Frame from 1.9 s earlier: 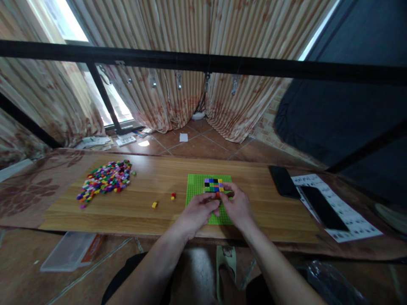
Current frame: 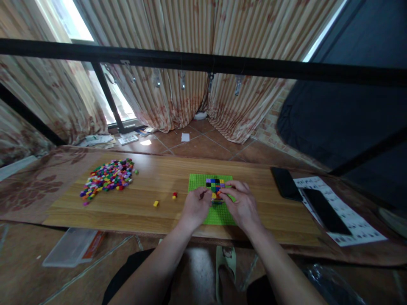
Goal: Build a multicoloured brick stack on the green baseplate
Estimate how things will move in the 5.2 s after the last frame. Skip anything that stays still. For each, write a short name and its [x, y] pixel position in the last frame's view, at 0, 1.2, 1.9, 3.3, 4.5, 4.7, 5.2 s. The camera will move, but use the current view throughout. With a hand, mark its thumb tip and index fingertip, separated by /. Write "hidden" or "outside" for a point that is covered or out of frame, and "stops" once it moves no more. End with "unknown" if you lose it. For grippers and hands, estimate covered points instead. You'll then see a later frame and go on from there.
left hand: [212, 192]/[214, 202] [217, 200]/[222, 196] [213, 191]/[215, 190] [218, 192]/[218, 197] [215, 202]/[224, 200] [217, 203]/[225, 199] [217, 204]/[220, 197]
right hand: [221, 194]/[217, 193] [220, 189]/[223, 185] [227, 184]/[228, 182] [218, 198]/[217, 196] [220, 196]/[217, 199] [220, 194]/[220, 197] [218, 193]/[220, 193]

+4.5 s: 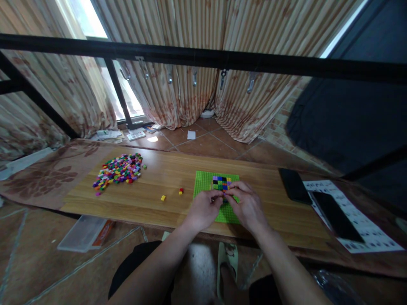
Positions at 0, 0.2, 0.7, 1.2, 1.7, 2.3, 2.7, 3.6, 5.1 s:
left hand: [222, 199]/[230, 198] [223, 200]/[231, 197] [223, 201]/[227, 195] [223, 202]/[226, 192] [223, 205]/[223, 188] [222, 205]/[222, 188] [206, 190]/[208, 183] [163, 202]/[169, 197] [187, 181]/[190, 180]
right hand: [226, 194]/[223, 196] [226, 192]/[226, 195] [224, 191]/[226, 191] [225, 188]/[231, 188] [225, 185]/[230, 182] [224, 184]/[225, 181] [238, 180]/[237, 180] [225, 177]/[225, 176] [244, 169]/[239, 168]

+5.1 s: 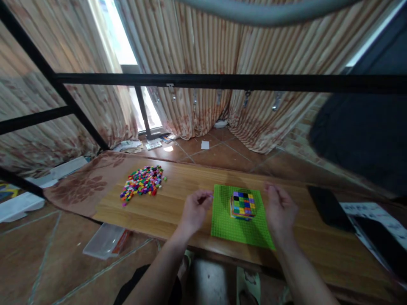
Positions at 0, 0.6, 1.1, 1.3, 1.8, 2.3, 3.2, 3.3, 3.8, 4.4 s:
yellow brick: [187, 210] [187, 210] [187, 210] [187, 210] [187, 210] [187, 210] [189, 207] [190, 207] [209, 206] [244, 204]
left hand: [210, 197]/[212, 195] [242, 212]/[244, 209] [244, 212]/[242, 205] [243, 213]/[244, 203] [241, 213]/[243, 197] [241, 212]/[242, 195] [188, 211]/[191, 206] [188, 211]/[191, 207] [208, 200]/[212, 197] [247, 205]/[244, 199]
right hand: [272, 188]/[265, 185] [273, 189]/[266, 189] [264, 191]/[258, 191] [260, 193]/[254, 192] [244, 205]/[249, 192] [244, 207]/[248, 192] [261, 194]/[260, 191] [260, 194]/[259, 191] [261, 194]/[259, 190] [247, 207]/[242, 198]

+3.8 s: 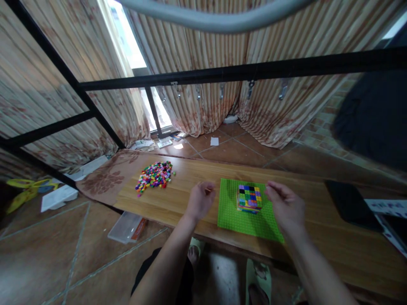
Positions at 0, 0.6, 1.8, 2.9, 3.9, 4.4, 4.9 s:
yellow brick: [213, 198] [246, 195] hidden hidden hidden hidden hidden
left hand: [213, 192]/[217, 190] [249, 195]/[247, 190] [246, 201]/[248, 207] [246, 200]/[244, 204] [162, 183]/[164, 178] [171, 175]/[168, 174] [178, 174]/[177, 172]
right hand: [266, 187]/[266, 183] [250, 199]/[246, 190] [253, 201]/[249, 196] [247, 195]/[255, 186] [248, 205]/[249, 184] stops

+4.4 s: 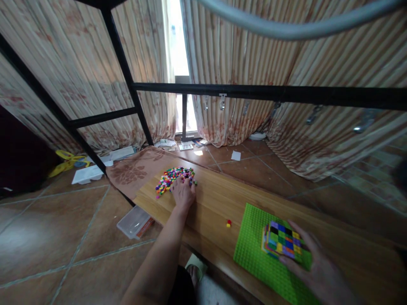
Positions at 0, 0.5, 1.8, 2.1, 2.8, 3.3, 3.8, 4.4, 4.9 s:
green brick: [196, 183] [196, 183] [196, 183] [196, 183] [196, 183] hidden hidden hidden [262, 238]
left hand: [193, 183]/[190, 180] [201, 184]/[200, 181] [269, 246]/[275, 229] [263, 243]/[274, 227] [236, 212]/[240, 200] [195, 185]/[194, 181] [199, 186]/[199, 186] [265, 239]/[266, 233] [267, 243]/[272, 238]
right hand: [283, 250]/[288, 223] [285, 251]/[289, 222] [292, 251]/[295, 222] [281, 236]/[289, 216] [276, 236]/[282, 222] [287, 234]/[293, 225] [291, 235]/[294, 225] [310, 233]/[303, 225] [304, 232]/[296, 226]

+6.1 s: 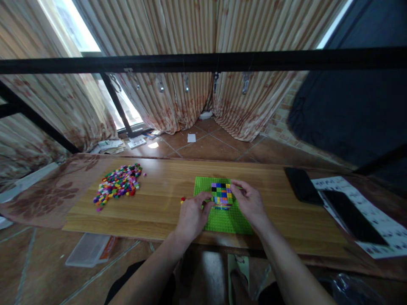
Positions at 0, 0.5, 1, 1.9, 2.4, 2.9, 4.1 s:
left hand: [212, 203]/[215, 200] [214, 202]/[215, 199] [213, 201]/[213, 197] [215, 205]/[212, 191] [208, 186]/[212, 180] [204, 188]/[202, 179] [168, 186]/[169, 180]
right hand: [231, 185]/[229, 182] [225, 189]/[226, 183] [216, 194]/[228, 179] [232, 181]/[236, 177] [233, 182]/[226, 178] [235, 185]/[228, 180] [258, 179]/[246, 178]

